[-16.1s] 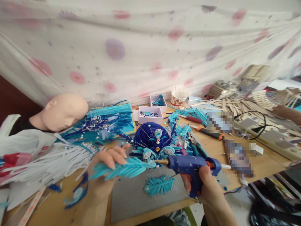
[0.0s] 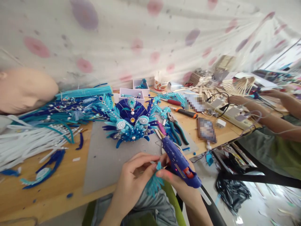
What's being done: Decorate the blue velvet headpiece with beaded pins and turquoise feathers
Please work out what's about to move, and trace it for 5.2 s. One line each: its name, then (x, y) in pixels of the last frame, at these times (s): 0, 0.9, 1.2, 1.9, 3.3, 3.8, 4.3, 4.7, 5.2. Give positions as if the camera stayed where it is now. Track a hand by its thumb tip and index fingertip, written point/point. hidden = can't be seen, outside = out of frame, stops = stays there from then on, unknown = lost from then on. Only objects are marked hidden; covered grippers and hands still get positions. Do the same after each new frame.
blue hot glue gun: (180, 163) (192, 127) stops
turquoise pipe-cleaner feather: (154, 181) (154, 176) (156, 167) (147, 165) (134, 172) (145, 161) (144, 171) (143, 175) (143, 177)
left hand: (157, 162)/(161, 159) (149, 158)/(152, 161) (143, 162)/(150, 163) (139, 160)/(140, 171) (121, 172)/(125, 178) (127, 173)/(123, 176) (138, 162)/(137, 166) (134, 157)/(135, 162) (108, 150)/(108, 153)
right hand: (154, 170)/(163, 162) (195, 135)/(201, 136) (147, 172)/(142, 155) (146, 165)/(136, 156) (134, 170)/(126, 168) (139, 160)/(133, 156) (140, 166)/(134, 168) (138, 170)/(135, 174) (146, 170)/(133, 164)

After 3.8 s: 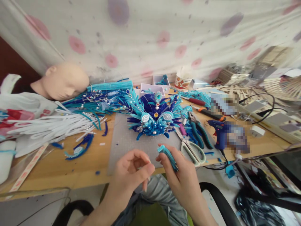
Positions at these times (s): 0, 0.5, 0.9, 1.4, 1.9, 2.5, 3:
turquoise pipe-cleaner feather: (168, 157) (169, 166) (169, 170) (166, 172) (218, 157) (189, 148) (144, 150)
left hand: (153, 165)/(148, 167) (163, 156)/(164, 159) (161, 151)/(161, 156) (136, 139)/(137, 142) (132, 135)/(132, 138) (155, 151)/(160, 148) (110, 151)/(117, 141)
right hand: (162, 155)/(156, 150) (162, 160)/(156, 161) (161, 164)/(157, 168) (168, 166)/(156, 158) (191, 148)/(191, 145) (174, 139)/(174, 144) (142, 155)/(141, 144)

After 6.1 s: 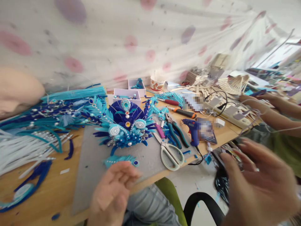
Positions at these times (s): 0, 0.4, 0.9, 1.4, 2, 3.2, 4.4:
turquoise pipe-cleaner feather: (120, 161) (116, 164) (108, 173) (108, 200) (111, 189) (132, 180) (112, 176)
left hand: (118, 187)/(122, 165) (94, 177)/(87, 160) (105, 174)/(111, 169) (109, 197)/(108, 183) (113, 184)/(111, 177) (123, 178)/(124, 182) (113, 166)/(114, 167)
right hand: (224, 156)/(238, 151) (122, 169)/(121, 159) (113, 184)/(112, 169) (117, 193)/(108, 193) (117, 181)/(110, 184) (131, 177)/(131, 177) (127, 166)/(126, 172)

